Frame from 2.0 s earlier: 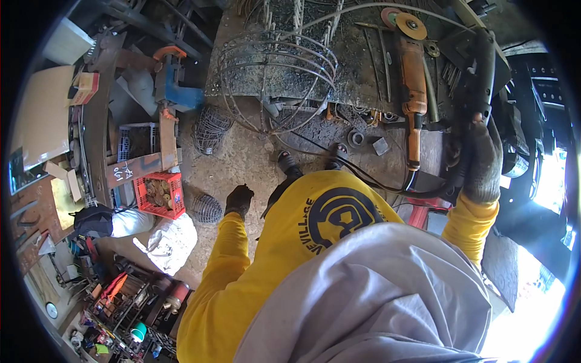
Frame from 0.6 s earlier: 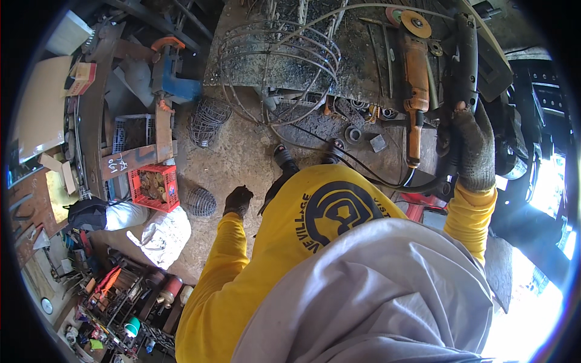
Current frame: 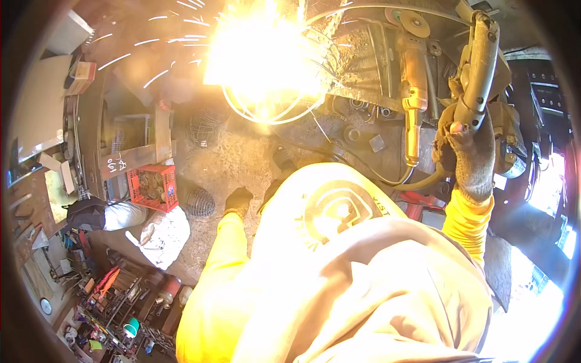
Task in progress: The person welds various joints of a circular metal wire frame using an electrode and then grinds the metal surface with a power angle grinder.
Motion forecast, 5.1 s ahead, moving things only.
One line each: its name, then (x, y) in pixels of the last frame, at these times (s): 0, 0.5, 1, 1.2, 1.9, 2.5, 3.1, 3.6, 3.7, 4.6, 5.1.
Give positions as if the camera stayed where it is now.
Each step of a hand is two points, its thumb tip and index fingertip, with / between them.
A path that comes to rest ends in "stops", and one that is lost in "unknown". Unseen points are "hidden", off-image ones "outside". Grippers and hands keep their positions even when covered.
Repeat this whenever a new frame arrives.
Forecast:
black welding electrode holder: (478, 77) (474, 81) (465, 73) (462, 70) (465, 72) (468, 70) (466, 70) (464, 69) (465, 69) (468, 70) (461, 67)
right hand: (455, 116)/(450, 97) (461, 113)/(451, 112) (450, 109)/(444, 105) (448, 105)/(441, 101) (456, 104)/(445, 99) (453, 106)/(447, 103) (453, 105)/(445, 101) (453, 106)/(447, 97) (452, 108)/(447, 98) (454, 108)/(447, 106) (451, 102)/(442, 96)

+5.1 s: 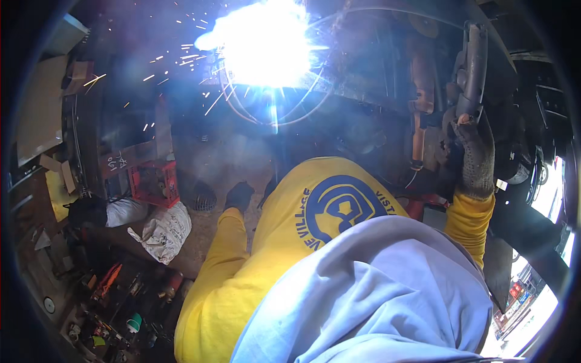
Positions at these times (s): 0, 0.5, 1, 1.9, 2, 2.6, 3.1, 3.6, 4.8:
right hand: (463, 112)/(453, 103) (467, 116)/(457, 110) (464, 113)/(453, 103) (457, 123)/(456, 107) (457, 123)/(457, 111) (461, 114)/(453, 106) (459, 114)/(458, 103) (469, 116)/(458, 104) (465, 119)/(461, 107)

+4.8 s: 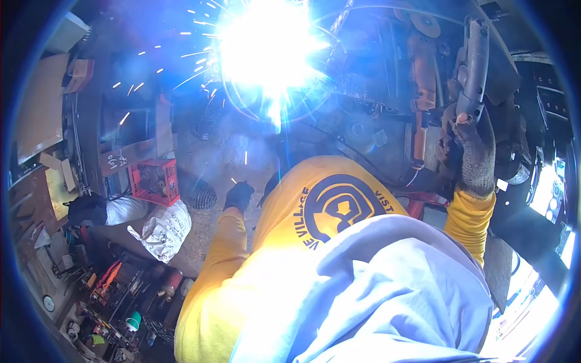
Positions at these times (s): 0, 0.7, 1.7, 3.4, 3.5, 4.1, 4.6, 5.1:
black welding electrode holder: (474, 73) (480, 75) (472, 70) (498, 193) (497, 181) (501, 182) (491, 183) (491, 183)
left hand: (249, 192)/(249, 190) (246, 197)/(249, 190) (250, 194)/(249, 193) (230, 185)/(234, 180) (228, 186)/(233, 181) (239, 186)/(239, 183) (213, 134)/(212, 130) (220, 69)/(215, 58)
right hand: (459, 113)/(455, 102) (461, 112)/(455, 96) (456, 114)/(448, 97) (513, 177)/(507, 185) (512, 177)/(505, 185) (492, 168)/(499, 190) (404, 145)/(421, 128) (343, 87)/(346, 79)

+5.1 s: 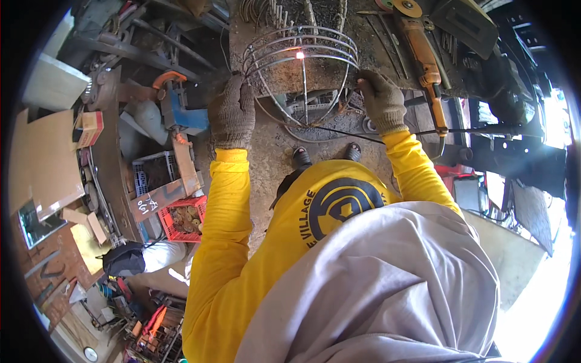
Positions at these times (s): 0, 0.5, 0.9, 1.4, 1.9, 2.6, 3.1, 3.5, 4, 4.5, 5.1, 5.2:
orange angle grinder: (424, 57) (424, 57) (424, 57) (424, 57) (424, 57) (424, 57) (422, 59) (417, 55) (424, 50) outside (333, 0) (399, 28)
short thin metal rod: (385, 48) (385, 48) (385, 48) (385, 48) (376, 39) (340, 74) (308, 95) (275, 104) (202, 141) (158, 162) (193, 174) (199, 172)
left hand: (249, 86)/(240, 78) (247, 87)/(242, 79) (247, 83)/(240, 76) (237, 100)/(226, 89) (242, 117)/(234, 107) (350, 126)/(344, 117) (314, 112)/(315, 114) (284, 125)/(284, 120) (215, 151)/(218, 151) (166, 172)/(171, 173) (198, 186)/(200, 185) (202, 183)/(205, 183)
right hand: (362, 81)/(362, 74) (367, 76)/(369, 69) (357, 78)/(360, 70) (383, 61)/(388, 61) (383, 62)/(389, 65) (356, 127)/(355, 120) (429, 109)/(435, 102) (422, 109)/(421, 110) (414, 137)/(407, 123) (177, 62)/(188, 61) (300, 107)/(310, 98) (362, 123)/(368, 109)

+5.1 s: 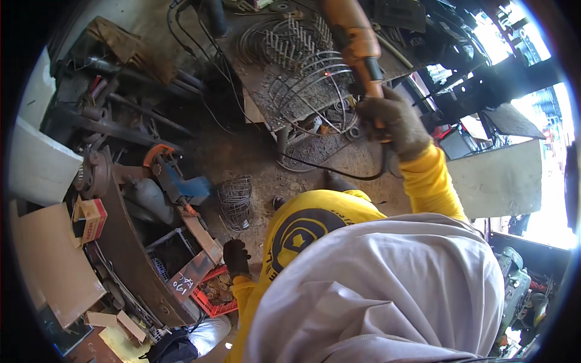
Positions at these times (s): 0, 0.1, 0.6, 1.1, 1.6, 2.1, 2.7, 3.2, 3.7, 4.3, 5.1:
circular metal wire frame: (313, 89) (313, 89) (313, 89) (313, 89) (313, 89) (313, 89) (313, 89) (321, 97) stops
orange angle grinder: (352, 29) (388, 38) (396, 58) (384, 52) (371, 38) (372, 35) (377, 40) stops
short thin metal rod: (228, 232) (233, 228) (271, 222) (296, 223) (293, 219) (280, 188) (343, 98) (353, 79) (347, 78) stops
left hand: (236, 242)/(238, 241) (240, 238)/(242, 237) (280, 233)/(280, 230) (306, 234)/(307, 233) (300, 225)/(300, 223) (293, 200)/(288, 196) (352, 123)/(344, 111) (367, 95)/(358, 89) (361, 96)/(351, 86) (363, 100)/(353, 92) (360, 100)/(351, 91)
right hand: (363, 102)/(358, 98) (395, 104)/(388, 97) (412, 103)/(404, 98) (406, 89)/(403, 91) (392, 72)/(388, 71) (387, 64)/(388, 62) (366, 90)/(359, 77) (362, 101)/(351, 79) (362, 102)/(351, 82) (363, 105)/(350, 80) (351, 89)/(350, 84)

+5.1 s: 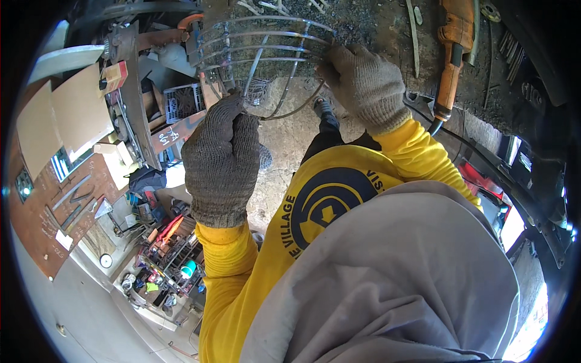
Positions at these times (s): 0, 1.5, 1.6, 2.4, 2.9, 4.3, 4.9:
black welding electrode holder: (517, 189) (517, 189) (517, 189) (517, 189) (517, 189) (517, 189) (525, 199)
short thin metal rod: (252, 72) (253, 74) (254, 73) (254, 72) (255, 77) (253, 74) (249, 85)
right hand: (320, 69)/(332, 58) (330, 76)/(333, 58) (335, 79)/(336, 58) (335, 77)/(334, 61) (337, 76)/(338, 64) (352, 114)/(359, 102) (518, 187)/(516, 188)

